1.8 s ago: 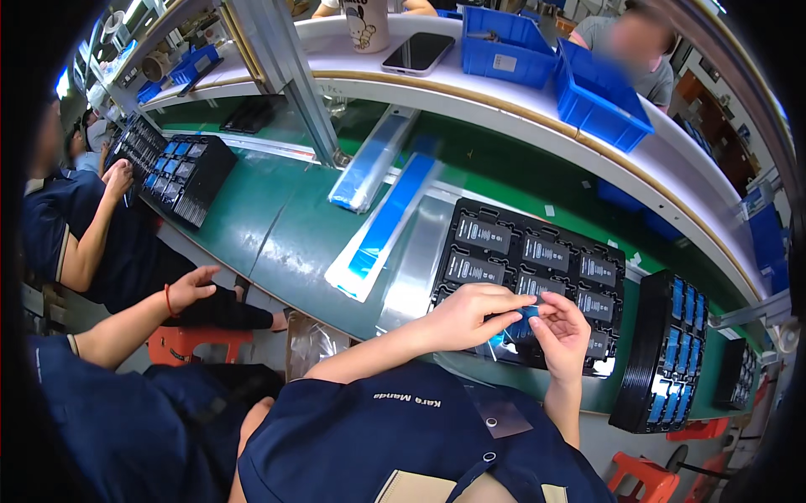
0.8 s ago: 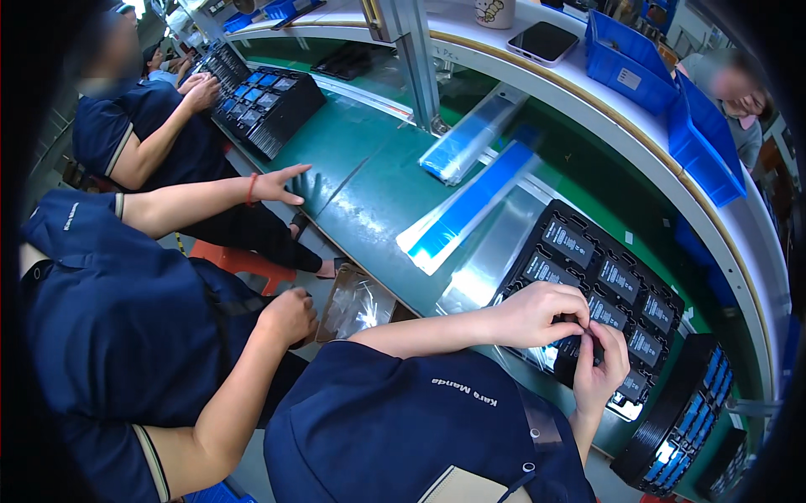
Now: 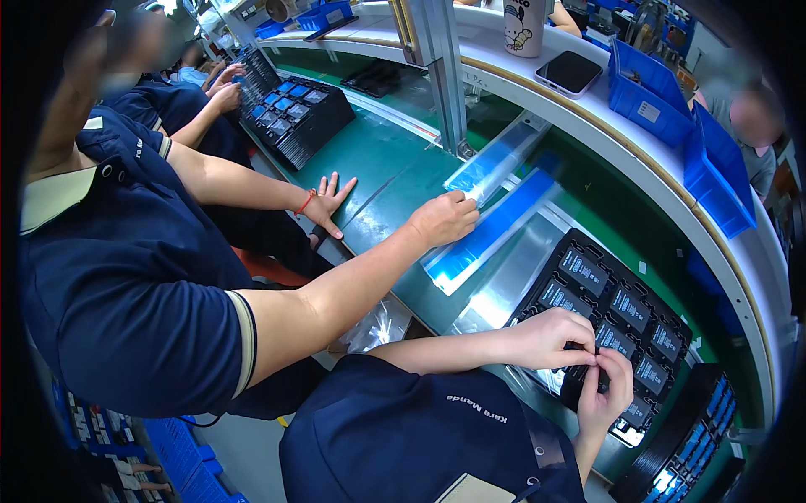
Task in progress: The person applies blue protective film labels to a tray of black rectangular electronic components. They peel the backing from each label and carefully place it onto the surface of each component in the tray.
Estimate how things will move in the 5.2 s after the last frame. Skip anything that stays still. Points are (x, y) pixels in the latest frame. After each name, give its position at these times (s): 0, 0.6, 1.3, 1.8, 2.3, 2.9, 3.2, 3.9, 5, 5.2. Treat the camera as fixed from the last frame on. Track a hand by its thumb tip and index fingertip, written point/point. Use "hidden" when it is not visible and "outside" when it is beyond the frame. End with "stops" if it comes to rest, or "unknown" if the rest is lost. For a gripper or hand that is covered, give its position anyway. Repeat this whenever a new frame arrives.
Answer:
blue protective film label: (573, 382) (567, 385) (576, 381) (581, 385) (587, 364) (542, 343) stops
clear plastic backing strip: (521, 396) (529, 394) (534, 390) (540, 398) (533, 403) (497, 385) (494, 382) (497, 381) (516, 288) (516, 288)
left hand: (587, 363)/(584, 355) (586, 377)/(558, 356) (584, 376)/(602, 356) (582, 374)/(574, 364) (537, 368)/(502, 340) (472, 354)/(481, 346) (476, 358)/(488, 349) (479, 361)/(493, 352) (519, 245)/(528, 216) (531, 236)/(541, 196)
right hand: (595, 363)/(600, 358) (593, 366)/(599, 365) (604, 367)/(609, 364) (607, 367)/(612, 367) (615, 365)/(623, 362) (561, 351)/(574, 344) (560, 350)/(572, 344) (557, 349)/(568, 345) (557, 357)/(568, 348) (554, 357)/(566, 349)

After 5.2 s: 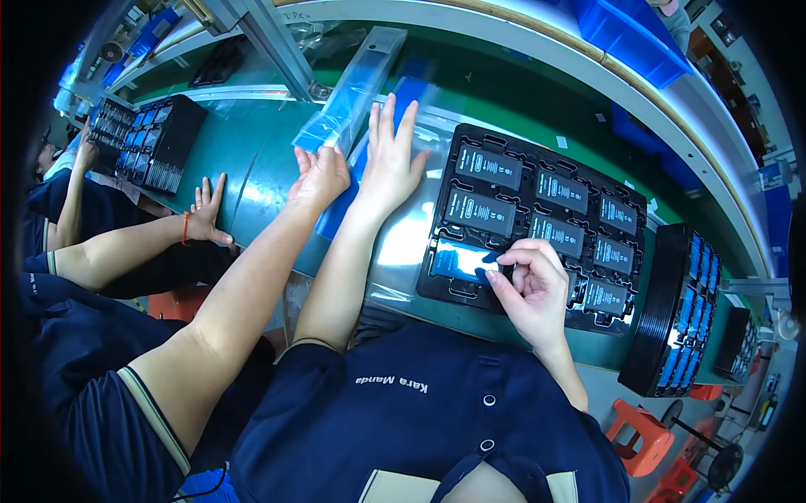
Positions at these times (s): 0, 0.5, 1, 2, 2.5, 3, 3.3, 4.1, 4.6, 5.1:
blue protective film label: (467, 263) (468, 261) (469, 263) (470, 264) (471, 262) (471, 263) (487, 274) stops
clear plastic backing strip: (405, 226) (417, 190) (417, 199) (407, 214) (412, 208) (417, 204) (429, 189) stops
left hand: (421, 150)/(414, 104) (417, 248)/(417, 210) (410, 237)/(415, 208) (397, 303)/(389, 243) (397, 300)/(386, 248) (418, 289)/(421, 254) (411, 266)/(417, 229) (433, 249)/(437, 213) (382, 228)/(382, 204) (349, 219)/(335, 195)
right hand: (493, 274)/(501, 261) (494, 277)/(502, 269) (497, 277)/(503, 271) (501, 278)/(505, 275) (501, 279)/(504, 274) (501, 277)/(506, 274) (507, 274)/(516, 246) (533, 285)/(553, 242) (541, 267)/(560, 225) (538, 266)/(559, 226)

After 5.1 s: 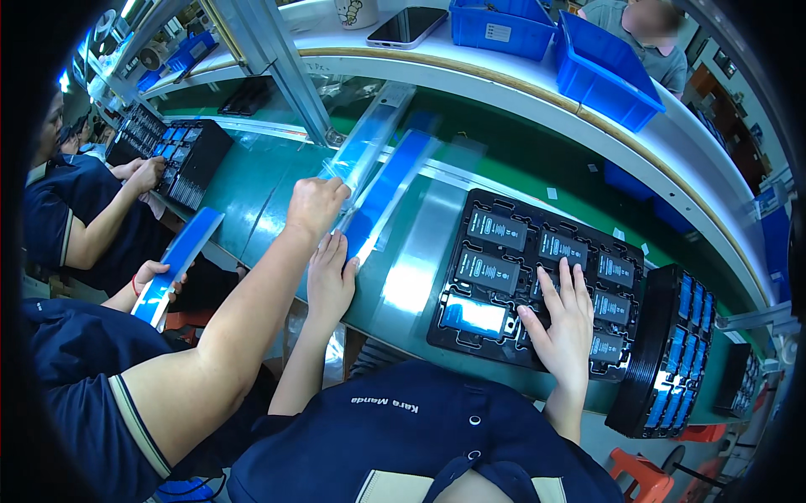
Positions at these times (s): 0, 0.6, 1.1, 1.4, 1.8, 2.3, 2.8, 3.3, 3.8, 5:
clear backing strip for blue labels: (384, 189) (384, 189) (381, 208) (392, 213) (398, 226) (396, 229) (400, 228) (404, 233) (453, 206) (439, 184)
left hand: (353, 260)/(343, 236) (354, 253)/(349, 236) (374, 256)/(356, 220) (388, 258)/(380, 227) (390, 255)/(389, 225) (390, 253)/(387, 222) (394, 254)/(392, 227) (397, 259)/(394, 240) (443, 228)/(446, 216) (460, 256)/(457, 182)
right hand: (524, 310)/(545, 272) (525, 303)/(546, 269) (522, 299)/(545, 264) (522, 298)/(545, 262) (523, 291)/(549, 257) (523, 287)/(547, 252) (525, 289)/(550, 256) (525, 296)/(550, 263) (529, 307)/(551, 277) (523, 280)/(533, 263)

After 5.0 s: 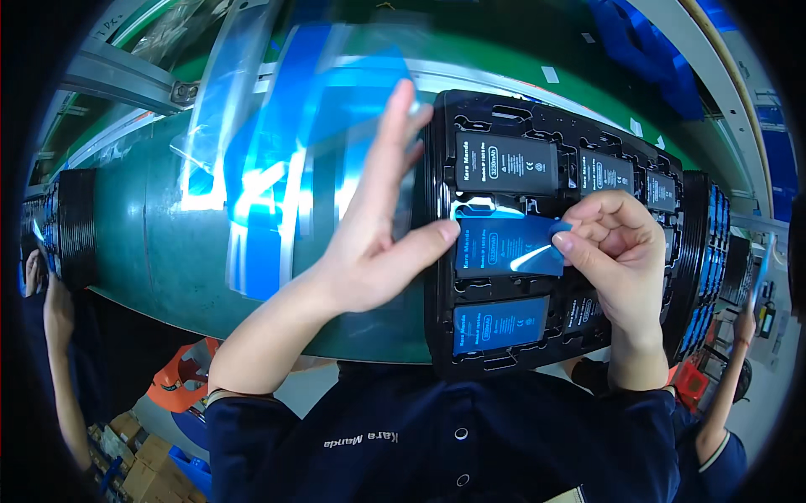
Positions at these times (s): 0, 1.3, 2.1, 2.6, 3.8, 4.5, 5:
clear backing strip for blue labels: (365, 101) (378, 127) (427, 209) (428, 168) (391, 142) (392, 142) (405, 131)
blue protective film label: hidden hidden (463, 235) (467, 214) (515, 170) (510, 169) (503, 166)
left hand: (447, 226)/(401, 85) (463, 258)/(441, 115) (460, 248)/(461, 184) (456, 247)/(459, 221) (303, 140)/(343, 173) (312, 146)/(350, 180) (397, 187)/(366, 205)
right hand: (561, 244)/(573, 213) (558, 246)/(565, 219) (486, 264)/(472, 172) (507, 253)/(506, 223) (564, 166)/(568, 143) (555, 162)/(558, 143) (552, 173)/(556, 120)

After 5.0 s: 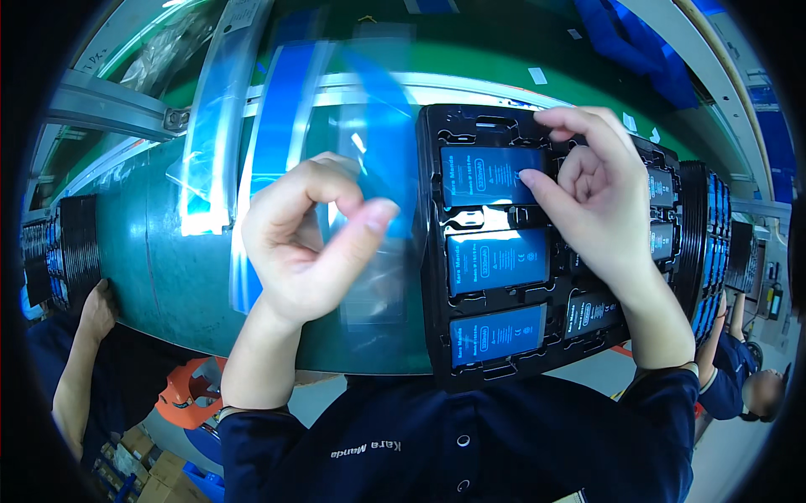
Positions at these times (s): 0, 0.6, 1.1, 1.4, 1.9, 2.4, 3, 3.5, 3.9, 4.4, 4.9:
clear backing strip for blue labels: (384, 151) (417, 242) (432, 203) (391, 195) (385, 208) (384, 212) (384, 214) (384, 214) (380, 214) (437, 263) (425, 248)
blue protective film label: hidden (455, 254) (470, 231) (601, 189) (608, 181) (600, 180) (597, 180) (594, 181) (591, 181) (603, 181) (603, 181)
blue protective film label: hidden hidden hidden hidden (369, 173) (367, 190) (369, 196) (370, 198) (367, 200) (476, 248) (449, 238)
left hand: (381, 208)/(352, 227) (439, 272)/(470, 197) (454, 260)/(426, 248) (407, 219)/(380, 224) (357, 181)/(356, 208) (350, 192)/(350, 212) (352, 194)/(349, 214) (352, 195)/(350, 216) (347, 199)/(338, 221) (451, 280)/(438, 211) (439, 231)/(436, 209)
right hand: (540, 178)/(540, 124) (482, 265)/(481, 220) (504, 270)/(501, 249) (663, 172)/(663, 152) (639, 172)/(643, 149) (632, 179)/(640, 156) (630, 178)/(635, 155) (625, 178)/(632, 156) (618, 181)/(626, 156) (496, 277)/(491, 209) (464, 237)/(458, 206)

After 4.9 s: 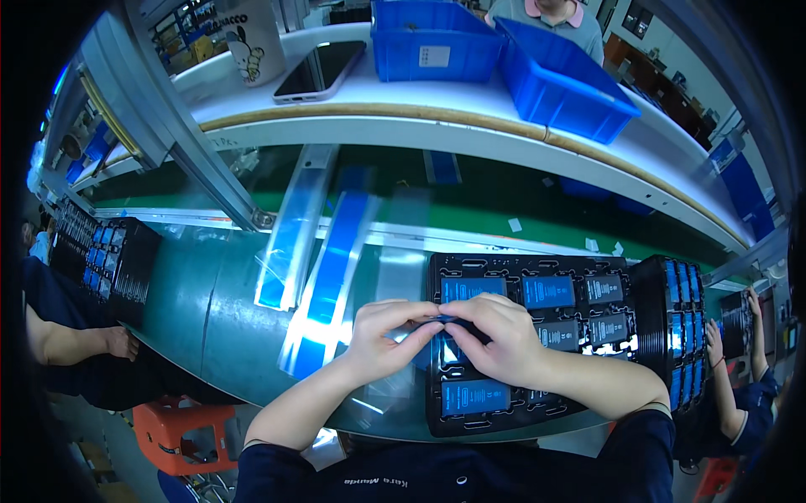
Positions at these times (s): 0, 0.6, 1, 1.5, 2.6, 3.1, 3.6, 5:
clear backing strip for blue labels: (428, 333) (419, 342) (392, 265) (398, 275) (400, 302) stops
blue protective film label: (443, 329) (441, 341) (410, 406) (491, 344) (576, 305) (571, 309) (566, 308) (548, 339)
clear backing strip for blue labels: (330, 279) (330, 279) (330, 279) (330, 279) (334, 283) (334, 283) (302, 228) (318, 237)
left hand: (438, 327)/(437, 313) (428, 325)/(432, 327) (380, 257)/(380, 257) (395, 300)/(399, 264) (326, 344)/(343, 278) (328, 318)/(344, 278) (288, 242)/(272, 226) (280, 246)/(283, 233)
right hand: (452, 329)/(448, 308) (451, 342)/(451, 333) (446, 422)/(440, 416) (525, 357)/(526, 352) (598, 312)/(604, 296) (594, 315)/(599, 301) (590, 313)/(594, 299) (573, 337)/(578, 324)

